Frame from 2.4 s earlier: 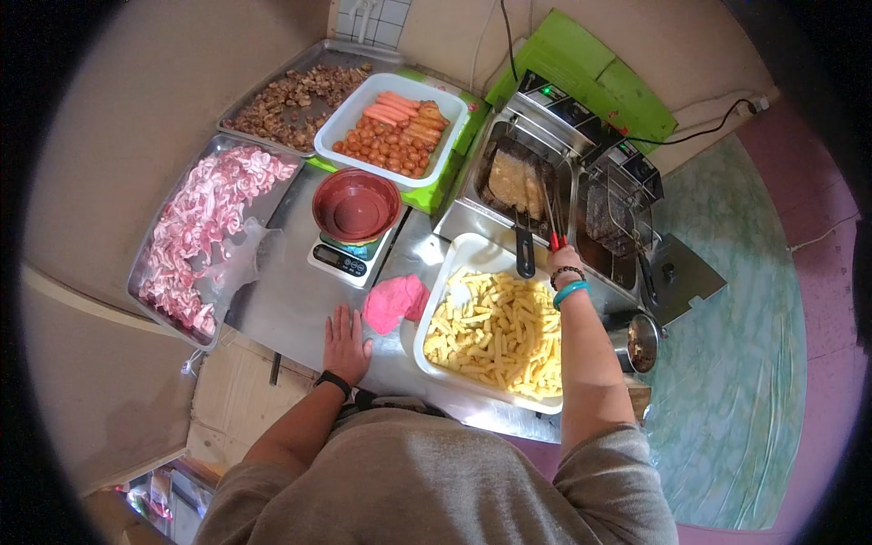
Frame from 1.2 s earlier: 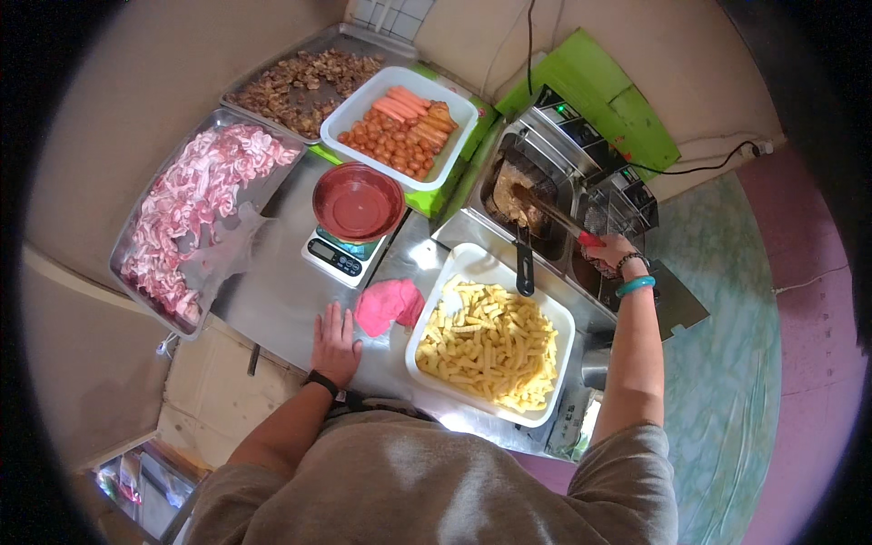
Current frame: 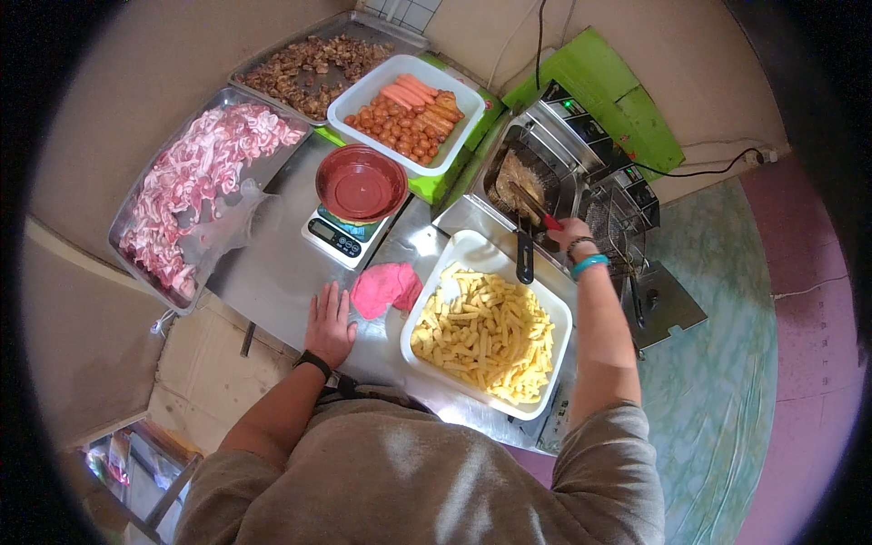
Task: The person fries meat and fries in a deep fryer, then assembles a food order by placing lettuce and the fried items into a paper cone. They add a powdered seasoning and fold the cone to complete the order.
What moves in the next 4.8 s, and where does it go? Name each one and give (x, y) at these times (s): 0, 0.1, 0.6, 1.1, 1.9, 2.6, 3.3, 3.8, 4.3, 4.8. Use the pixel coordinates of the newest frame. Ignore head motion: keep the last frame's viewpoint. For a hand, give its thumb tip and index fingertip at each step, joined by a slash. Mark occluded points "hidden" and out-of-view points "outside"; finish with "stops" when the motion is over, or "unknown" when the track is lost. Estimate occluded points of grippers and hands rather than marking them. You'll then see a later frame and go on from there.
metal tongs with red handles: (538, 210) (548, 216) (554, 229) (543, 218) (543, 220) (569, 213) (566, 206) (561, 201) (544, 223) (533, 213)
right hand: (547, 233)/(557, 228) (569, 241)/(572, 234) (566, 250)/(577, 247) (545, 236)/(563, 239) (550, 238)/(561, 236) (585, 232)/(598, 228) (598, 234)/(597, 224) (574, 219)/(586, 216) (555, 243)/(563, 239) (538, 232)/(552, 238)

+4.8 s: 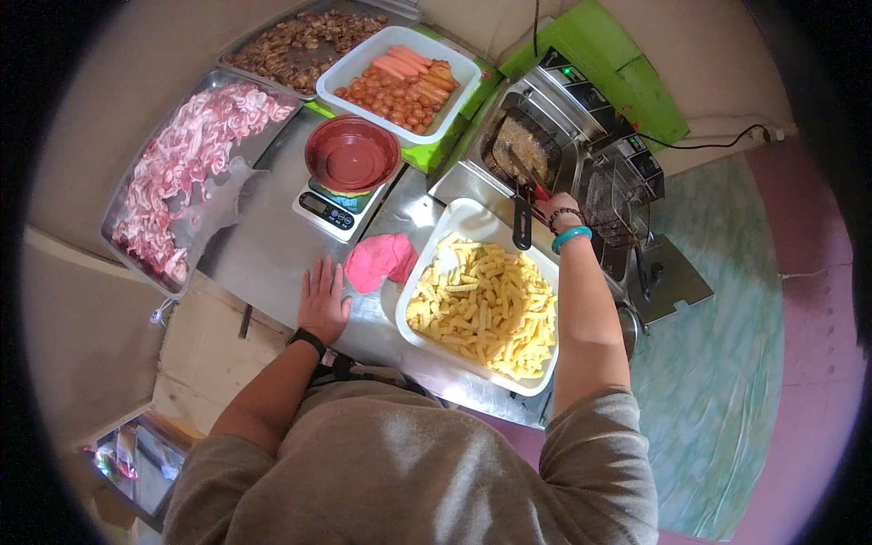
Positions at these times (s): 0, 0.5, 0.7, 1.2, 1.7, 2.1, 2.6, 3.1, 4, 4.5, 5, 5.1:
metal tongs with red handles: (531, 181) (548, 186) (547, 192) (550, 201) (549, 197) stops
right hand: (536, 201)/(551, 206) (553, 220)/(563, 216) (553, 225)/(566, 219) (547, 231)/(566, 235) (544, 229)/(559, 234) stops

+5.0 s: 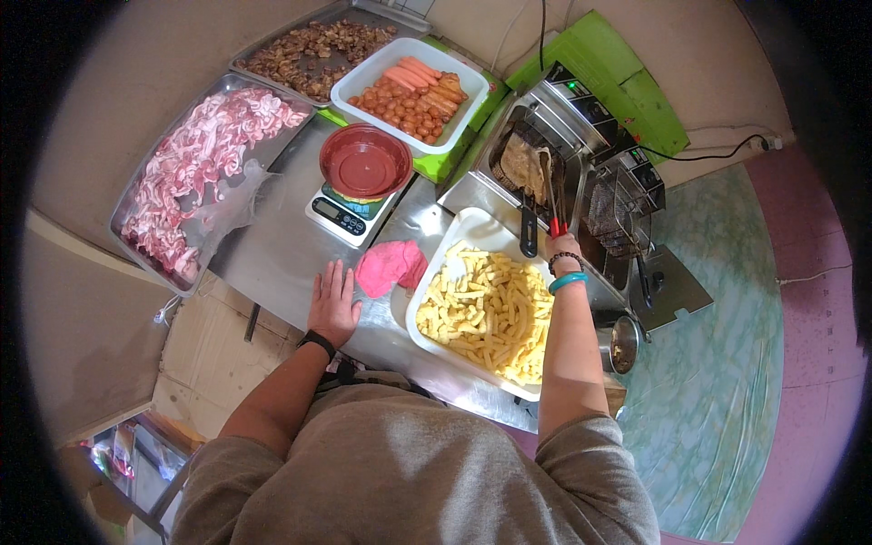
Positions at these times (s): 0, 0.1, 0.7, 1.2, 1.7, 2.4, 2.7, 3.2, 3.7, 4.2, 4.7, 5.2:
right hand: (549, 233)/(564, 239) (549, 233)/(564, 239) (548, 233)/(565, 239) (548, 232)/(565, 240) (547, 233)/(565, 241) (548, 233)/(565, 241) (547, 235)/(564, 240) (547, 235)/(564, 241) (548, 234)/(565, 240) (544, 236)/(559, 241) (554, 221)/(570, 229) (583, 218)/(596, 214)

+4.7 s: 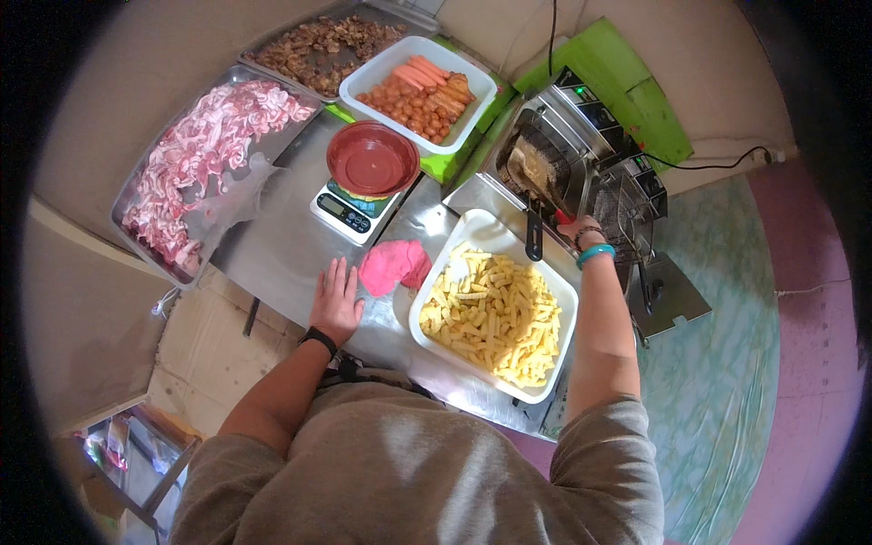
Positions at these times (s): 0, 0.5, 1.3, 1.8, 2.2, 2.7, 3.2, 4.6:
metal tongs with red handles: (549, 203) (569, 196) (553, 195) (558, 196) (571, 210) (550, 197) (576, 195) (568, 207)
right hand: (556, 225)/(572, 233) (585, 223)/(598, 220) (577, 218)/(582, 208) (569, 216)/(582, 221) (591, 232)/(595, 230) (558, 221)/(570, 222) (597, 226)/(603, 225) (572, 236)/(577, 248)

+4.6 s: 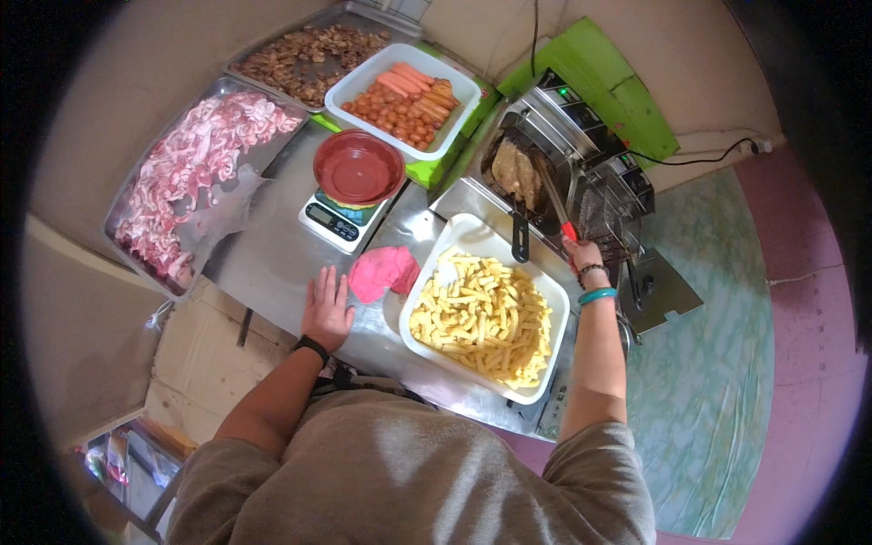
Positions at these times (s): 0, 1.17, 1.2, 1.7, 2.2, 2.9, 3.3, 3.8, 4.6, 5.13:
right hand: (563, 238)/(568, 250) (544, 247)/(554, 252) stops

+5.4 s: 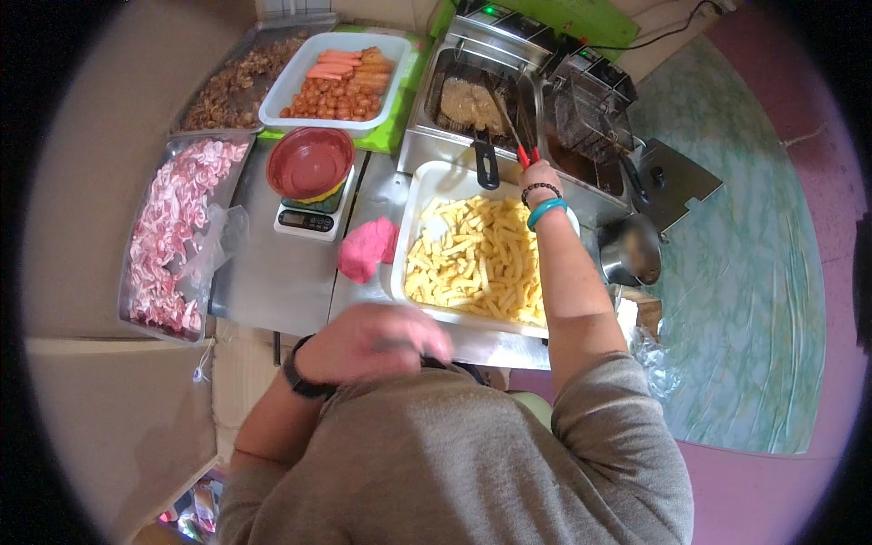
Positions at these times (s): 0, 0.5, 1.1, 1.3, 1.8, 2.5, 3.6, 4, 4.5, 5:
left hand: (410, 367)/(431, 354) outside outside outside outside outside outside outside outside outside

